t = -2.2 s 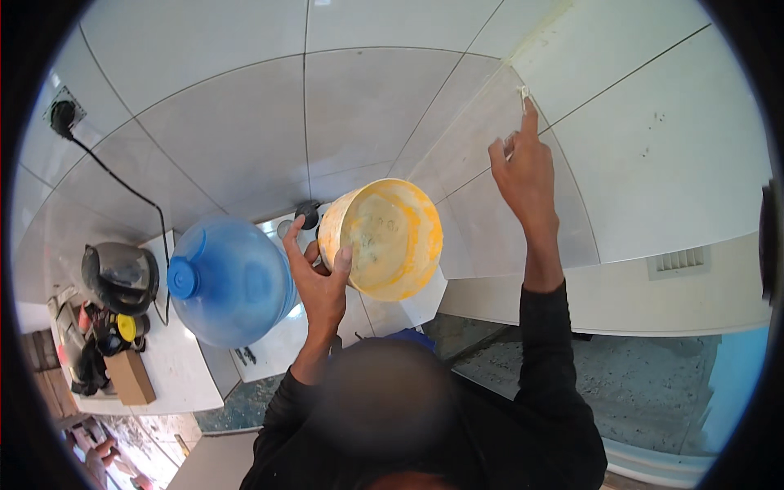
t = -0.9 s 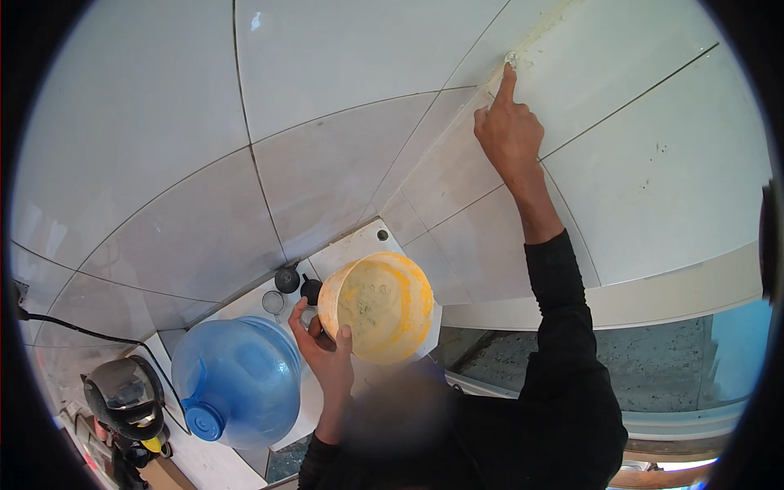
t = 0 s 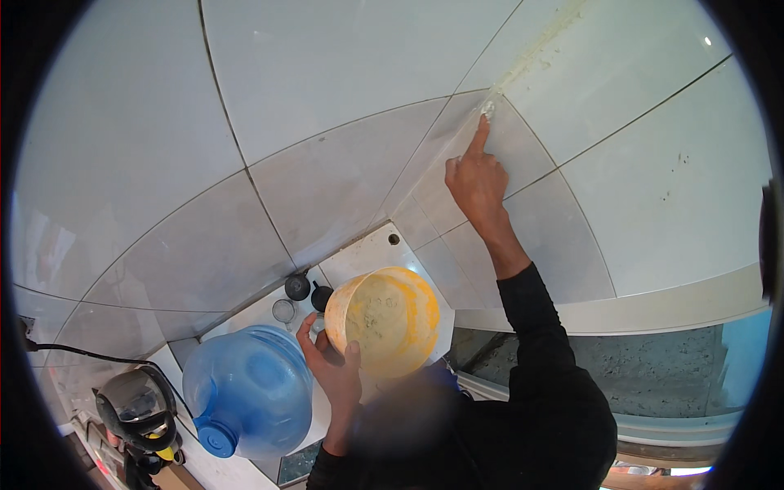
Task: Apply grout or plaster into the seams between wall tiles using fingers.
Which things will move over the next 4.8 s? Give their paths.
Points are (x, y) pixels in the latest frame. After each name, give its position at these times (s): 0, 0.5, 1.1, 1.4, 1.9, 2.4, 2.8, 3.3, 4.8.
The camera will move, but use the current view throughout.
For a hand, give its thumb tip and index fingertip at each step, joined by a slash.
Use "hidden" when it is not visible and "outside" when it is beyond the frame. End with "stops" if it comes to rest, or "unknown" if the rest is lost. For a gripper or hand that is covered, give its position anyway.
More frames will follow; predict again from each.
yellow plastic tub of grout: (385, 322) (388, 320) (385, 317) (384, 318) (384, 315) (383, 316) (387, 314) (384, 314) (400, 336)
left hand: (355, 345)/(313, 315) (359, 344)/(319, 313) (354, 337)/(315, 311) (351, 338)/(314, 313) (354, 331)/(317, 310) (353, 334)/(317, 311) (355, 326)/(317, 307) (352, 328)/(314, 310) (364, 355)/(312, 329)
right hand: (458, 159)/(491, 117) (477, 126)/(512, 82) (464, 198)/(484, 151) (466, 132)/(499, 100) (462, 129)/(493, 97) (448, 153)/(474, 124) (465, 129)/(496, 91) (455, 147)/(484, 112) (479, 366)/(464, 346)

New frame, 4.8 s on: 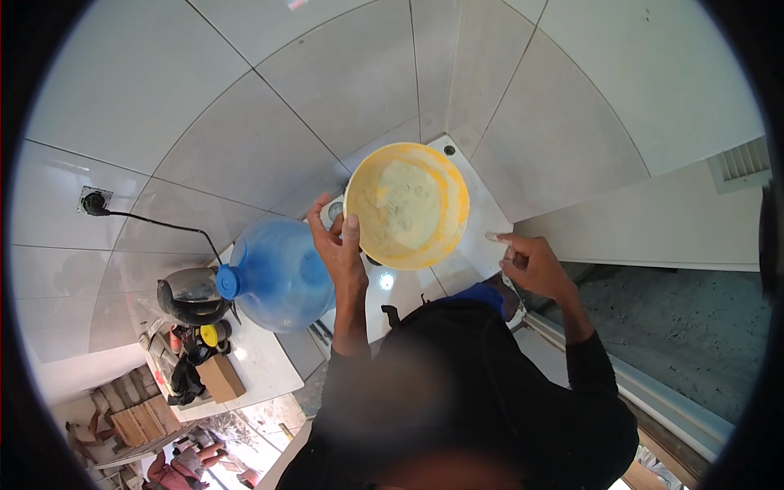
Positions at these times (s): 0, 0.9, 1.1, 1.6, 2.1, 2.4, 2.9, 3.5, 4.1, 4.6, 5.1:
yellow plastic tub of grout: (405, 206) (413, 216) (411, 216) (418, 224) (413, 225) (415, 220) (420, 222) (419, 223) (421, 221) stops
left hand: (359, 211)/(329, 197) (380, 216)/(322, 189) (382, 211)/(328, 191) (384, 222)/(345, 208) (383, 226)/(351, 207) (387, 222)/(357, 203) (392, 226)/(363, 206) (391, 227)/(362, 207) (394, 228)/(366, 208) stops
right hand: (504, 264)/(489, 238) (502, 257)/(484, 223) (492, 267)/(471, 238) (482, 174)/(478, 118) (467, 18)/outside (459, 29)/outside (464, 11)/outside (463, 52)/(478, 16) (482, 24)/outside outside (475, 9)/outside

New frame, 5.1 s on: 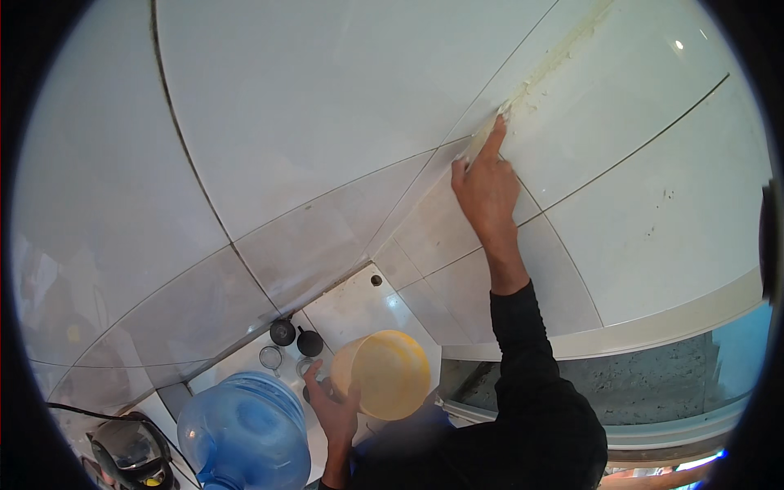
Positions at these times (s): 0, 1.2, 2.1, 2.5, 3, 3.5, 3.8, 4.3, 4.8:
yellow plastic tub of grout: (385, 375) (385, 374) (386, 368) (367, 358) (352, 365) (365, 380) (378, 372) stops
left hand: (359, 385)/(321, 363) (359, 383)/(322, 362) (359, 381)/(324, 358) (319, 364)/(307, 353) (301, 383)/(280, 365) (316, 397)/(291, 375) (331, 383)/(300, 363) (329, 380)/(305, 362) (330, 385)/(307, 367)
right hand: (467, 162)/(508, 119) (513, 151)/(542, 105) (517, 158)/(534, 114) (452, 378)/(423, 353) (463, 366)/(449, 357) (474, 190)/(507, 139) (544, 87)/(580, 44) (530, 78)/(566, 36) (497, 122)/(533, 74)

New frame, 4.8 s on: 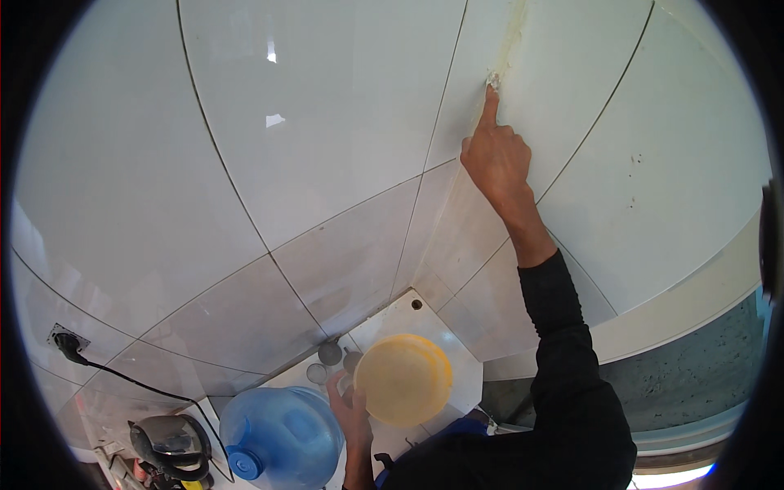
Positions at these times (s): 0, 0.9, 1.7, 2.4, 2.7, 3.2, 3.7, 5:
yellow plastic tub of grout: (403, 380) (402, 379) (377, 352) (401, 362) (398, 352) (412, 376) (416, 375) (419, 383)
left hand: (361, 386)/(344, 373) (362, 386)/(346, 373) (321, 362)/(314, 347) (367, 349)/(323, 333) (362, 348)/(330, 338) (378, 375)/(352, 362) (387, 375)/(361, 358) (386, 383)/(363, 367)
right hand: (477, 141)/(498, 90) (458, 227)/(471, 180) (492, 379)/(470, 369) (473, 395)/(449, 379) (479, 388)/(444, 359) (498, 161)/(520, 110) (502, 131)/(516, 83) (498, 133)/(508, 84)

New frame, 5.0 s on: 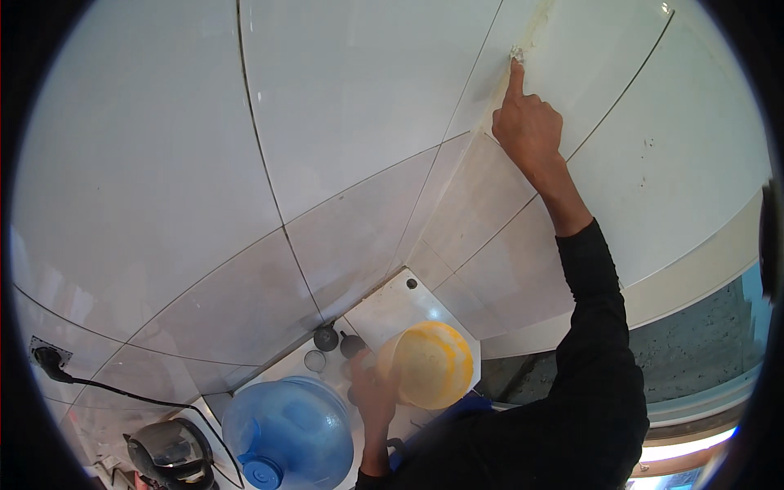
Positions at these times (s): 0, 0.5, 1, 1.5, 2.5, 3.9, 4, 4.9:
yellow plastic tub of grout: (428, 365) (428, 366) (425, 367) (422, 358) (431, 350) (370, 395) (367, 392) (381, 371)
left hand: (394, 368)/(368, 352) (395, 367)/(369, 352) (394, 368)/(368, 354) (385, 361)/(364, 351) (375, 359)/(365, 347) (318, 435)/(305, 396) (315, 428)/(306, 392) (331, 389)/(332, 366)
right hand: (509, 110)/(522, 63) (496, 133)/(507, 89) (502, 150)/(513, 99) (493, 238)/(479, 200) (494, 366)/(489, 347) (411, 193)/(441, 163) (411, 186)/(444, 162) (420, 179)/(450, 159)

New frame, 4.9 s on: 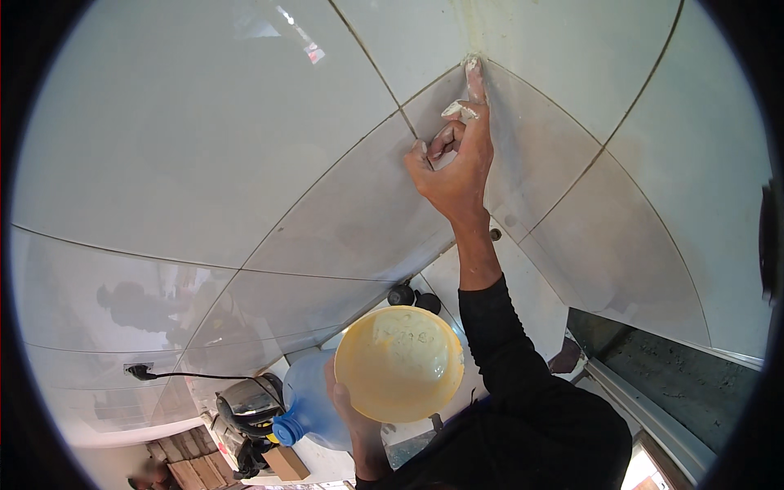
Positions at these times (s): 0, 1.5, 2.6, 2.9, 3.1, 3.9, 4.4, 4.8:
yellow plastic tub of grout: (399, 363) (423, 359) (419, 355) (418, 355) (420, 355) (406, 331) (412, 338) (413, 341)
left hand: (334, 381)/(356, 352) (363, 376)/(365, 344) (362, 369)/(366, 341) (361, 369)/(366, 342) (363, 369)/(366, 342) (346, 351)/(357, 331) (352, 355)/(364, 335) (355, 357)/(364, 338)
right hand: (422, 144)/(452, 109) (501, 166)/(505, 138) (491, 138)/(486, 117) (493, 153)/(489, 133) (500, 192)/(499, 174) (513, 230)/(512, 204) (484, 137)/(479, 110) (496, 251)/(493, 218)

